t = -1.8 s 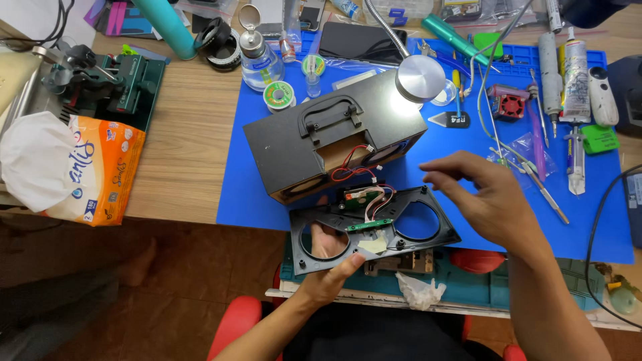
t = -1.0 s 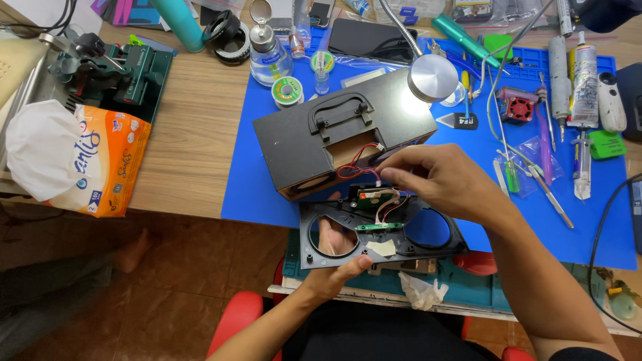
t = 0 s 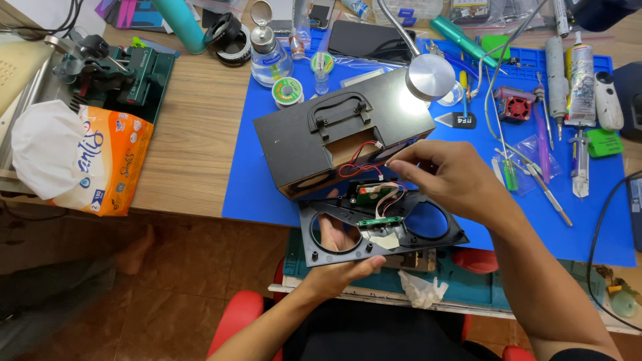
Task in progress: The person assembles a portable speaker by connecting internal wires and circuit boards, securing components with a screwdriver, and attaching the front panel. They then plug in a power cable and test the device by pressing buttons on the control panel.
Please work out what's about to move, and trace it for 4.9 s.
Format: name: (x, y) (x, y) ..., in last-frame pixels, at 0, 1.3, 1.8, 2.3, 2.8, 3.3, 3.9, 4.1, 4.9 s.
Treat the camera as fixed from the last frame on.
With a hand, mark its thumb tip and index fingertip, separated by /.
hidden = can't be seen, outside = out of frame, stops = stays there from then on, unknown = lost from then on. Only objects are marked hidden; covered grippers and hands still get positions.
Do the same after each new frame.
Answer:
black speaker front panel with circuit boards: (379, 226) (376, 225) (377, 226) (377, 228) (376, 227) (376, 229) (374, 230) (374, 229) (361, 232)
left hand: (383, 260)/(338, 193) (382, 261)/(337, 195) (384, 264)/(338, 195) (385, 268)/(338, 195) (391, 271)/(339, 196) (391, 274)/(340, 195) (387, 271)/(342, 197) (388, 273)/(342, 198) (375, 273)/(325, 196)
right hand: (395, 172)/(392, 174) (376, 190)/(372, 191) (373, 187)/(376, 188) (370, 186)/(377, 188) (368, 186)/(374, 190) (370, 189)/(369, 185) (381, 199)/(379, 194) (383, 197)/(380, 191) (368, 197)/(366, 188)

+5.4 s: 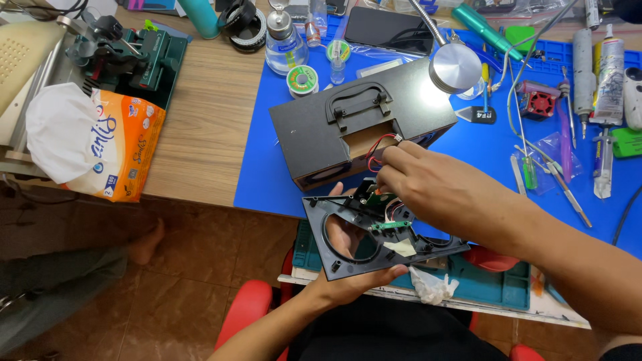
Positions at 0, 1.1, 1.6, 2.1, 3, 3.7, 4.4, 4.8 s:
red speaker wires with white connectors: (375, 157) (371, 160) (372, 158) (373, 157) (370, 160) (375, 157) (356, 163) (360, 163)
left hand: (400, 273)/(343, 190) (400, 265)/(351, 190) (396, 262)/(347, 190) (398, 262)/(352, 188) (385, 256)/(345, 195) stops
right hand: (407, 188)/(390, 195) (380, 199)/(387, 194) (379, 200)/(385, 188) (382, 197)/(387, 190) (395, 171)/(387, 159) (412, 154)/(399, 134) (372, 191)/(366, 182) (370, 189)/(374, 183)

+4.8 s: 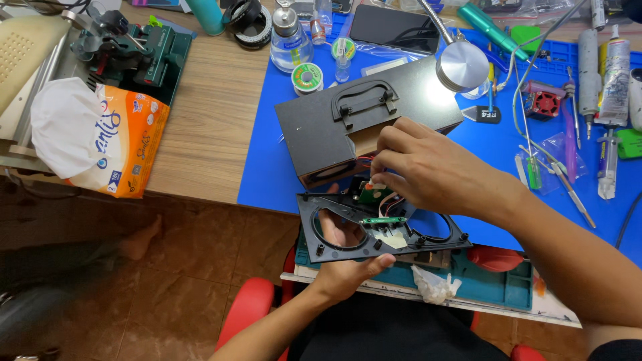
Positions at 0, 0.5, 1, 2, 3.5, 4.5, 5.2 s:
right hand: (375, 187)/(379, 181) (372, 192)/(383, 178) (376, 189)/(385, 192) (404, 172)/(397, 166) (407, 180)/(388, 187) (372, 179)/(379, 175) (373, 182)/(382, 179)

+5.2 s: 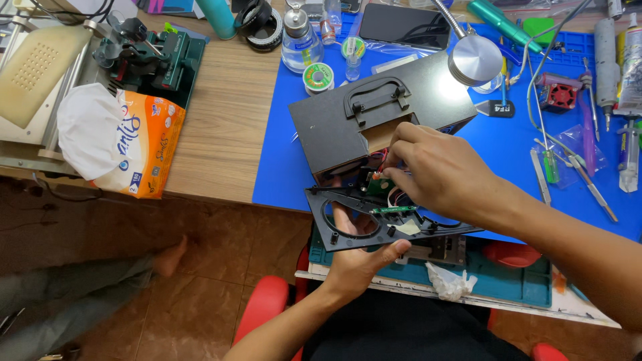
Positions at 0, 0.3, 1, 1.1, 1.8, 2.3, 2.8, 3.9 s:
black speaker front panel with circuit boards: (385, 217) (385, 218) (387, 218) (387, 218) (386, 213) (389, 215) (417, 203) (406, 212)
left hand: (406, 245)/(354, 183) (406, 246)/(367, 195) (402, 246)/(363, 199) (403, 246)/(362, 195) (403, 241)/(362, 193) (405, 247)/(369, 204) (356, 254)/(357, 269) (389, 187)/(387, 179)
right hand: (386, 178)/(395, 174) (384, 190)/(391, 177) (387, 190)/(389, 180) (385, 189)/(387, 180) (384, 190)/(386, 176) (408, 218)/(417, 176) (467, 215)/(456, 206) (404, 184)/(398, 177)

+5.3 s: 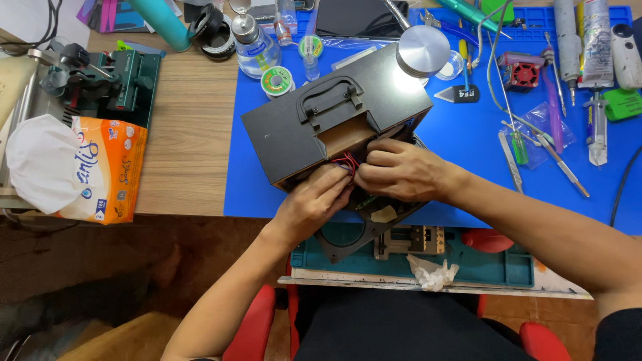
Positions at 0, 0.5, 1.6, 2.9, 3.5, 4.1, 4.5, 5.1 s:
black speaker front panel with circuit boards: (373, 213) (382, 200) (384, 201) (368, 171) (375, 193) (403, 191) (400, 178) (401, 176)
gray power cable with white plug: (492, 70) (492, 70) (492, 70) (492, 70) (492, 70) (492, 70) (492, 70) (502, 40)
left hand: (357, 190)/(356, 180) (351, 207)/(345, 180) (312, 250)/(315, 231) (402, 250)/(401, 219) (373, 317)/(388, 302) (367, 225)/(362, 187) (374, 215)/(361, 173) (375, 208)/(385, 170)
right hand: (359, 190)/(362, 182) (446, 203)/(435, 172) (457, 170)/(460, 157) (369, 264)/(409, 133) (380, 242)/(373, 191) (536, 125)/(535, 117) (521, 71)/(543, 65) (490, 57)/(494, 62)

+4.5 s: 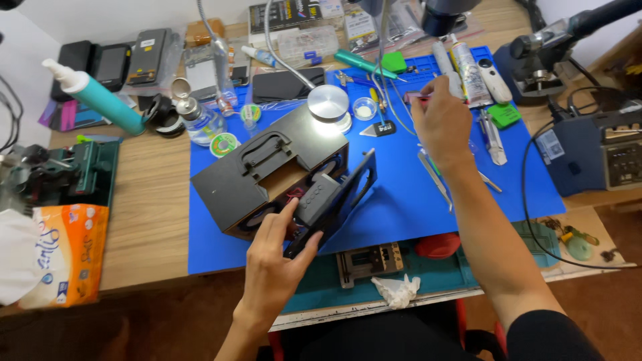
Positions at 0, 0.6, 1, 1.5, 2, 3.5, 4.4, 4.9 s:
black speaker front panel with circuit boards: (331, 204) (328, 201) (336, 198) (339, 211) (339, 210) (341, 194) (340, 197) (343, 204)
gray power cable with white plug: (386, 90) (391, 86) (392, 125) (413, 139) (407, 137) (407, 139) (406, 141) (404, 144)
left hand: (317, 240)/(296, 205) (313, 233)/(313, 199) (329, 218)/(326, 177) (321, 204)/(318, 178) (320, 203)/(317, 176) (340, 206)/(325, 174) stops
right hand: (416, 104)/(429, 98) (391, 98)/(396, 101) (392, 176)/(390, 161) (365, 204)/(372, 195) (352, 199)/(358, 189) (356, 204)/(363, 198) stops

